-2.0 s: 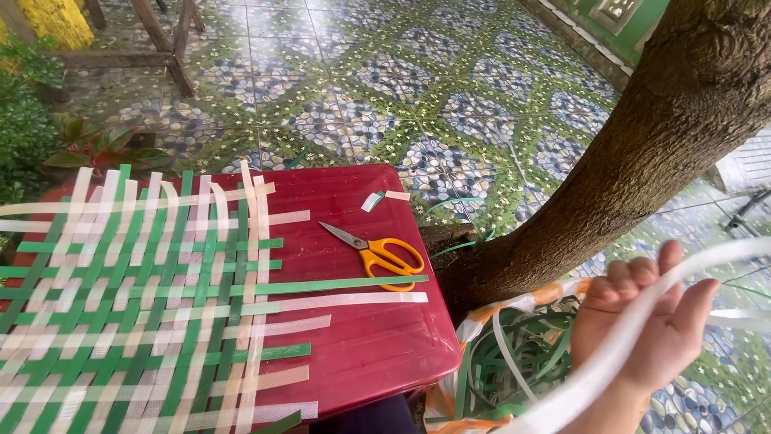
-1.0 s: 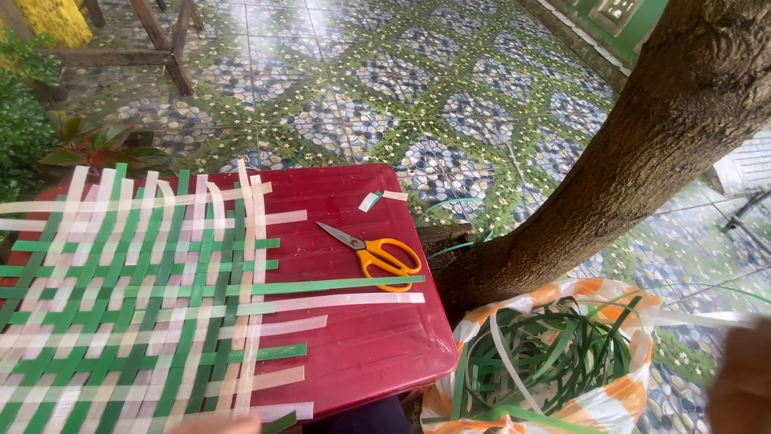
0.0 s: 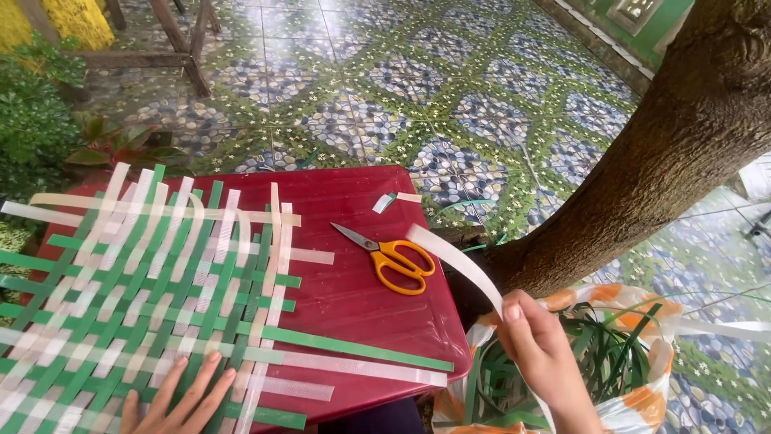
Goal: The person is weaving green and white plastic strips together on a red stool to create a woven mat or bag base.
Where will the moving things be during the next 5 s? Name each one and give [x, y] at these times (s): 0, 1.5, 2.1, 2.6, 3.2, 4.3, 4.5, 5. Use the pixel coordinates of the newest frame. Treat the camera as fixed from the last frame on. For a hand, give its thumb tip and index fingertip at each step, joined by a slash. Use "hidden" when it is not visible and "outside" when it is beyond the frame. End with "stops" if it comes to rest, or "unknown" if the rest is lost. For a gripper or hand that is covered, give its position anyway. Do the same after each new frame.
green and white woven mat: [130, 328] [127, 324] [142, 344] [143, 350] [142, 354] [141, 350] [137, 351] [143, 344]
long white plastic strip: [496, 299] [516, 391] [455, 355] [448, 361] [443, 370] [434, 415] [433, 416] [420, 425]
left hand: outside/[235, 366] [272, 420]/[250, 371] [288, 419]/[247, 339] [293, 428]/[249, 356] [293, 375]/[264, 378] [274, 396]/[246, 396] [283, 402]/[247, 380] [271, 388]/[254, 386]
right hand: [504, 312]/[496, 332] [369, 410]/[400, 418] [326, 345]/[342, 347] [302, 356]/[329, 367] [299, 354]/[330, 371] [294, 382]/[313, 390] [294, 380]/[312, 389] [284, 373]/[302, 392]

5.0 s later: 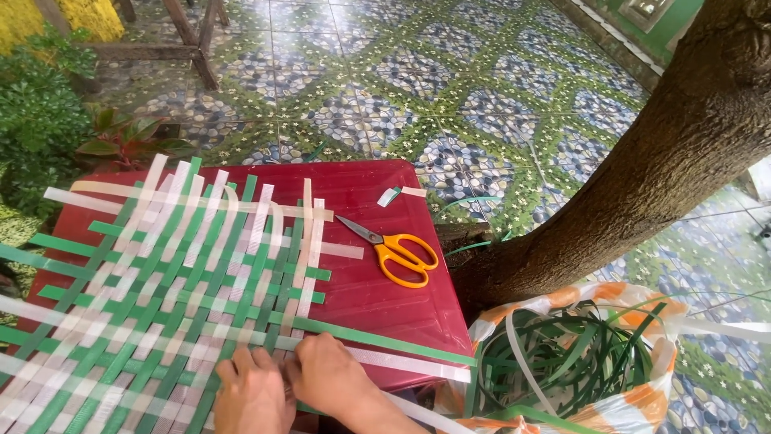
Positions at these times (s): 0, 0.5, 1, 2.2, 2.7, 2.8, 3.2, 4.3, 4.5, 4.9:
green and white woven mat: [154, 325] [155, 333] [151, 336] [144, 338] [148, 335] [147, 335] [146, 338] [152, 330] stops
long white plastic strip: [422, 414] [416, 422] [425, 413] [424, 407] [433, 400] [438, 394] [419, 404] [428, 408] [423, 415] [418, 415]
left hand: [275, 375]/[259, 373] [259, 416]/[247, 360] [260, 414]/[234, 371] [261, 380]/[239, 366] [258, 382]/[235, 357] [261, 382]/[235, 355] [232, 381]/[224, 367] [256, 383]/[240, 374] [256, 384]/[244, 380] [249, 381]/[244, 384]
right hand: [289, 360]/[306, 379] [305, 394]/[316, 369] [299, 383]/[307, 369] [287, 387]/[255, 361] [286, 389]/[265, 364] [288, 393]/[267, 363] [288, 392]/[252, 356] [287, 396]/[257, 370] [293, 405]/[258, 372] [287, 404]/[257, 368]

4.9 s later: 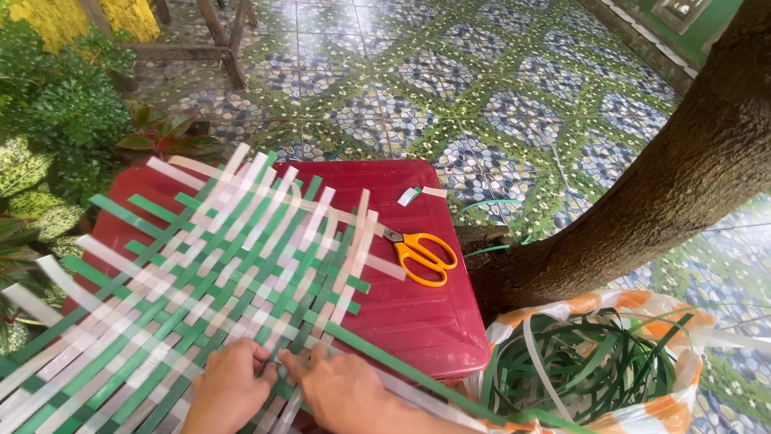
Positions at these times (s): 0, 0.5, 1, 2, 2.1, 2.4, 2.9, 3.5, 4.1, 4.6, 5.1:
green and white woven mat: [184, 311] [193, 312] [193, 309] [193, 318] [198, 326] [213, 334] [219, 334] [218, 334] [214, 324] [206, 319] [196, 315]
long white plastic strip: [434, 407] [304, 369] [403, 404] [459, 383] [466, 365] [468, 344] [469, 320] [465, 317] [465, 325] [436, 355] [449, 409]
left hand: [273, 364]/[268, 367] [264, 372]/[264, 366] [274, 372]/[268, 355] [267, 423]/[258, 327] outside/[258, 336] outside/[288, 345] [274, 349]/[281, 343] [303, 351]/[291, 353] [310, 413]/[295, 362] [277, 407]/[282, 353] [294, 377]/[267, 371]
right hand: [309, 387]/[282, 352] [314, 394]/[288, 365] [307, 400]/[283, 365] [333, 362]/[345, 349] [346, 361]/[353, 351] [358, 349]/[369, 351] [368, 345]/[370, 341] [331, 357]/[327, 332] [328, 365]/[323, 335] [411, 264]/[423, 244] [310, 366]/[302, 347]

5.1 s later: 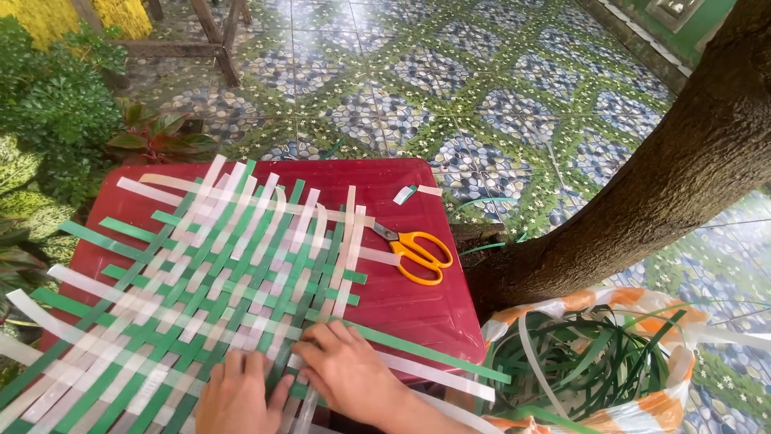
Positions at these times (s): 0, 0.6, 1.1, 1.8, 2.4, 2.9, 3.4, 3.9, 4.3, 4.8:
long white plastic strip: [446, 410] [298, 373] [296, 376] [364, 409] [360, 408] stops
left hand: [289, 379]/[261, 374] [287, 383]/[266, 367] [288, 380]/[268, 371] [283, 378]/[266, 372] [289, 381]/[268, 378] [279, 372]/[264, 372] [293, 382]/[263, 352] [298, 384]/[269, 351] [277, 372]/[266, 354] [299, 385]/[270, 346]
right hand: [304, 370]/[296, 350] [298, 384]/[294, 362] [321, 374]/[281, 344] [318, 354]/[280, 359] [299, 345]/[287, 351] [299, 344]/[293, 351] [301, 342]/[286, 344] [303, 340]/[298, 342] stops

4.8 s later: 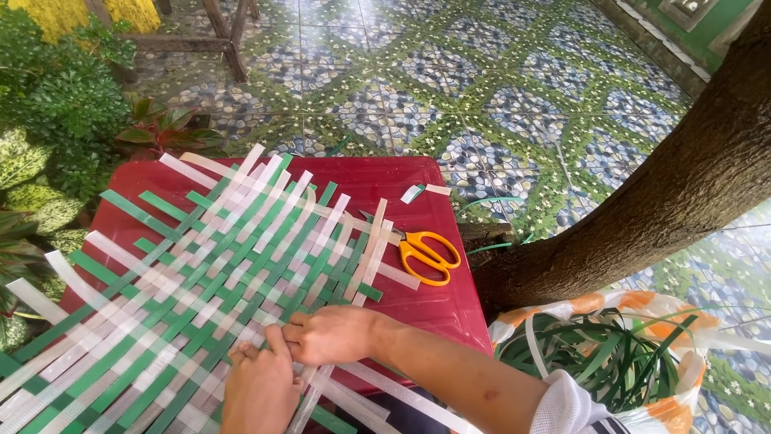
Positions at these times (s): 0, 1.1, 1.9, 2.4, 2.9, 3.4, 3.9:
long white plastic strip: [361, 409] [332, 392] [316, 377] [313, 377] outside [444, 413] [449, 409]
left hand: [303, 383]/[275, 344] [299, 383]/[271, 342] [292, 381]/[269, 342] stops
right hand: [310, 339]/[301, 342] [368, 420]/[340, 392] [326, 408]/[320, 350] [343, 408]/[314, 384] [319, 390]/[297, 368] [314, 392]/[295, 365] [314, 384]/[284, 358]

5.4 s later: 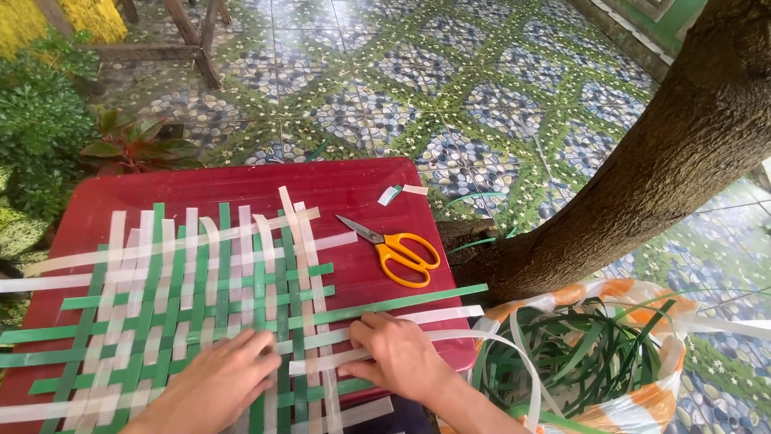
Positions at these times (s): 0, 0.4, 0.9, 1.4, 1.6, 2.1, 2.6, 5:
green and white woven mat: [193, 350] [190, 342] [193, 341] [193, 341] [193, 341] [195, 341] [174, 344] [180, 337]
long white plastic strip: [464, 334] [353, 360] stops
orange-handled scissors: [393, 247] [393, 247] [389, 245] [378, 298] [377, 358] [369, 366] [362, 367] hidden
left hand: [266, 386]/[268, 381] [280, 406]/[296, 364] [275, 403]/[299, 366] [277, 402]/[299, 363] [280, 403]/[290, 347] [294, 411]/[262, 351] [243, 396]/[246, 371] [268, 422]/[266, 388]
right hand: [340, 372]/[363, 346] [343, 329]/[375, 334] [401, 262]/[414, 249] [376, 325]/[389, 308] [373, 380]/[384, 371] [350, 365]/[396, 392] [341, 371]/[390, 396] unknown

